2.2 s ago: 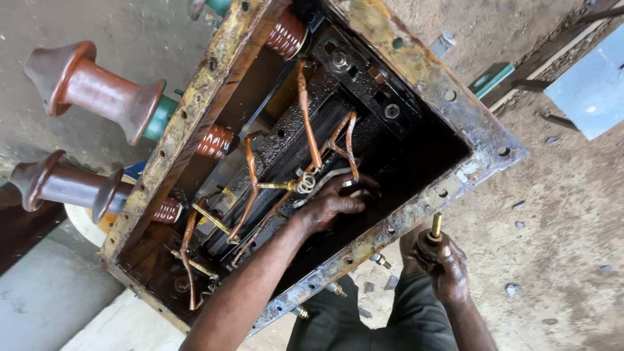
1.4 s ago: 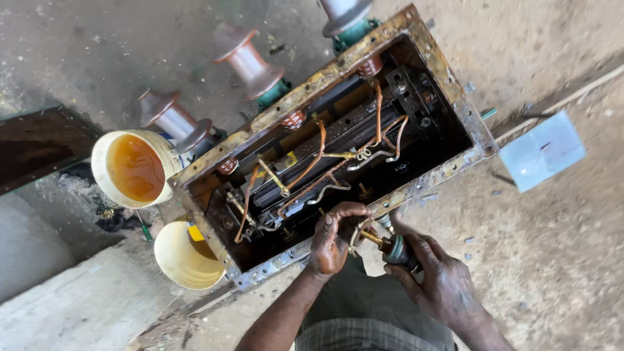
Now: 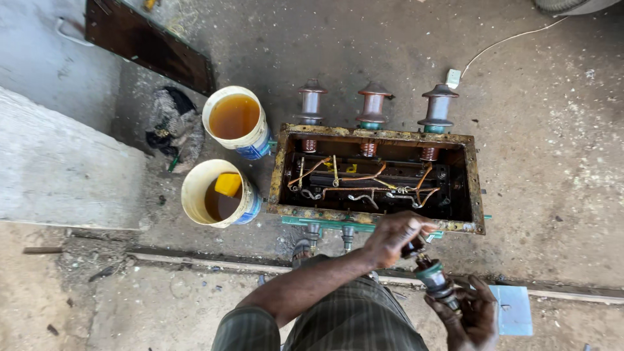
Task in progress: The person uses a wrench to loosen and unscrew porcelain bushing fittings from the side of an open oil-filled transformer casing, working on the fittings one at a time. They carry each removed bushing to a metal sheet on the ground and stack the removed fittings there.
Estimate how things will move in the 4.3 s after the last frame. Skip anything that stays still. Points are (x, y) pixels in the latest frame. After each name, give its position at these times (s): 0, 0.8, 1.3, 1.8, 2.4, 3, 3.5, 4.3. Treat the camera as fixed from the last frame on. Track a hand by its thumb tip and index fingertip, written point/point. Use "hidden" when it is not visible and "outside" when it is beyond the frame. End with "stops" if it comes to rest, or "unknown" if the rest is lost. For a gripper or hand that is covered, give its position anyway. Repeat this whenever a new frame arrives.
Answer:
brown porcelain bushing with brass stud: (430, 275) (362, 245) (367, 253) (371, 250) (374, 246) (390, 246) (441, 191) (445, 200)
left hand: (415, 225)/(433, 227) (350, 192)/(370, 199) (376, 201)/(389, 210) (370, 203)/(377, 204) (372, 224)/(379, 198) (396, 224)/(396, 202) (332, 239)/(328, 227) (388, 257)/(384, 222)
right hand: (451, 303)/(471, 280) (379, 267)/(387, 249) (397, 269)/(374, 256) (386, 269)/(389, 251) (360, 266)/(365, 254) (373, 255)/(378, 250) (432, 194)/(450, 199) (371, 252)/(391, 247)

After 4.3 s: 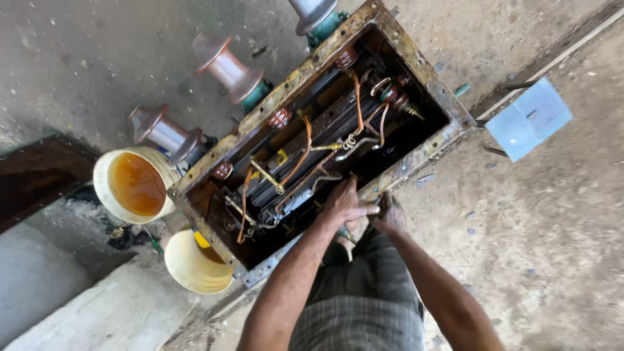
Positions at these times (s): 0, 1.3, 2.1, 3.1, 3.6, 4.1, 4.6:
brown porcelain bushing with brass stud: hidden (363, 203) (365, 205) (349, 207) (353, 207) stops
left hand: (384, 208)/(354, 167) (358, 211)/(357, 183) (362, 214)/(355, 192) (318, 187)/(327, 175) (325, 183)/(334, 175) (340, 188)/(343, 184) (339, 189)/(342, 187)
right hand: (366, 203)/(380, 180) (355, 213)/(358, 197) (364, 223)/(369, 215) (366, 216)/(358, 210) (366, 224)/(367, 216) (368, 218)/(358, 212) (370, 224)/(368, 219)

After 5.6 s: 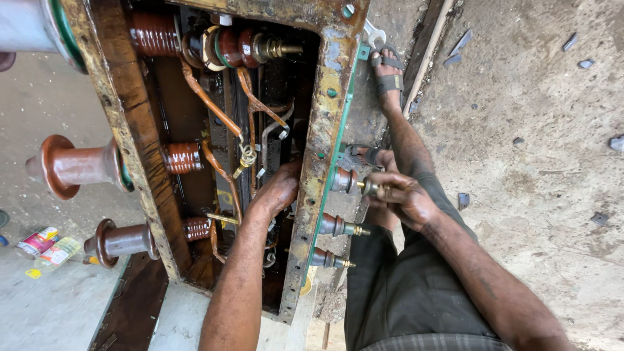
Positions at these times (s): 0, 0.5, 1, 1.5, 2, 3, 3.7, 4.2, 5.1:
left hand: (309, 175)/(317, 158) (310, 175)/(313, 162) (307, 174)/(317, 161) (310, 172)/(315, 159) (312, 172)/(316, 158) (319, 168)/(318, 159) stops
right hand: (382, 184)/(374, 181) (387, 183)/(377, 175) (379, 178)/(362, 171) (385, 192)/(380, 184) (384, 176)/(368, 177) (389, 186)/(382, 178) (390, 186)/(384, 183) (384, 178)/(367, 178) (384, 180)/(376, 182)

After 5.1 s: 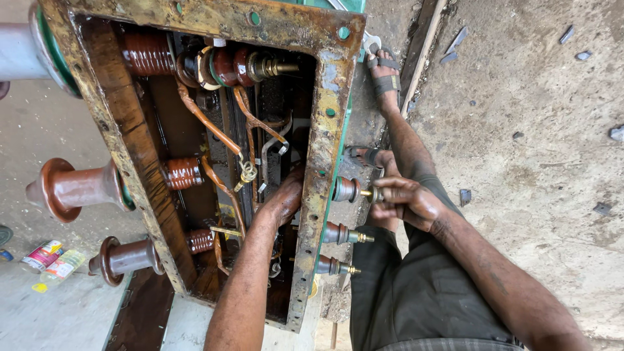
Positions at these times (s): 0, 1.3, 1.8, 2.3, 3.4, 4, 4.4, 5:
brown porcelain bushing with brass stud: (350, 190) (351, 189) (365, 187) (387, 197) outside outside outside outside
left hand: (318, 173)/(318, 163) (321, 175)/(323, 161) (319, 172)/(325, 168) (302, 186)/(304, 169) (207, 331)/(249, 303) outside/(219, 338) outside outside
right hand: (385, 185)/(377, 187) (365, 212)/(363, 180) (359, 209)/(360, 172) (380, 216)/(383, 193) outside outside outside outside/(270, 316)

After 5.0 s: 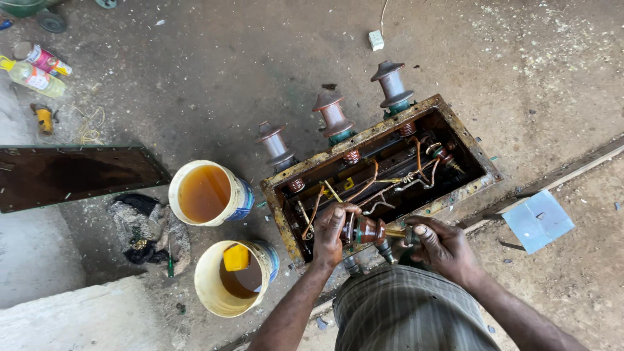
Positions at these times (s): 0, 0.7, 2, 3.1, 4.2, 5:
brown porcelain bushing with brass stud: (370, 231) (359, 236) (410, 238) (418, 236) (383, 179) (392, 173)
left hand: (339, 211)/(355, 211) (328, 219)/(345, 216) (385, 223)/(374, 207) (392, 228)/(388, 225) (358, 308)/(353, 309) (363, 227)/(353, 219)
right hand: (416, 236)/(410, 220) (405, 236)/(398, 217) (423, 260)/(406, 226) (436, 246)/(417, 205) (391, 186)/(378, 169) (414, 230)/(413, 222)

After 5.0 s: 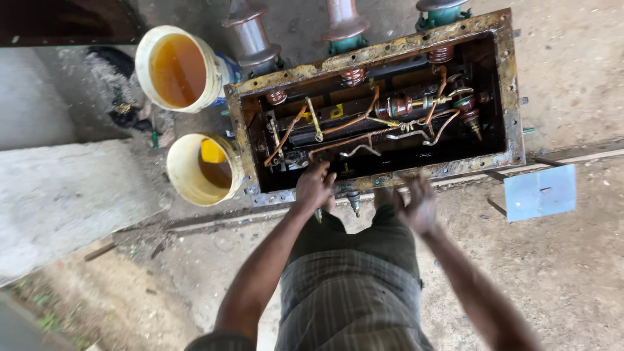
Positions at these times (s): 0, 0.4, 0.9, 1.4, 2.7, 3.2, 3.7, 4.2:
brown porcelain bushing with brass stud: (354, 200) (354, 200) (355, 199) (355, 201) (349, 198) (341, 198) stops
left hand: (340, 168)/(333, 154) (357, 148)/(361, 146) (355, 163)/(346, 150) (344, 203)/(352, 171) (338, 174)/(332, 159) (322, 167)/(324, 159) (325, 167)/(328, 164) (324, 168)/(327, 166)
right hand: (397, 184)/(399, 175) (369, 242)/(374, 234) (339, 196)/(364, 182) (334, 195)/(354, 186) (345, 209)/(338, 204) (335, 211)/(337, 205) (334, 219)/(338, 213) (334, 215)/(332, 212)

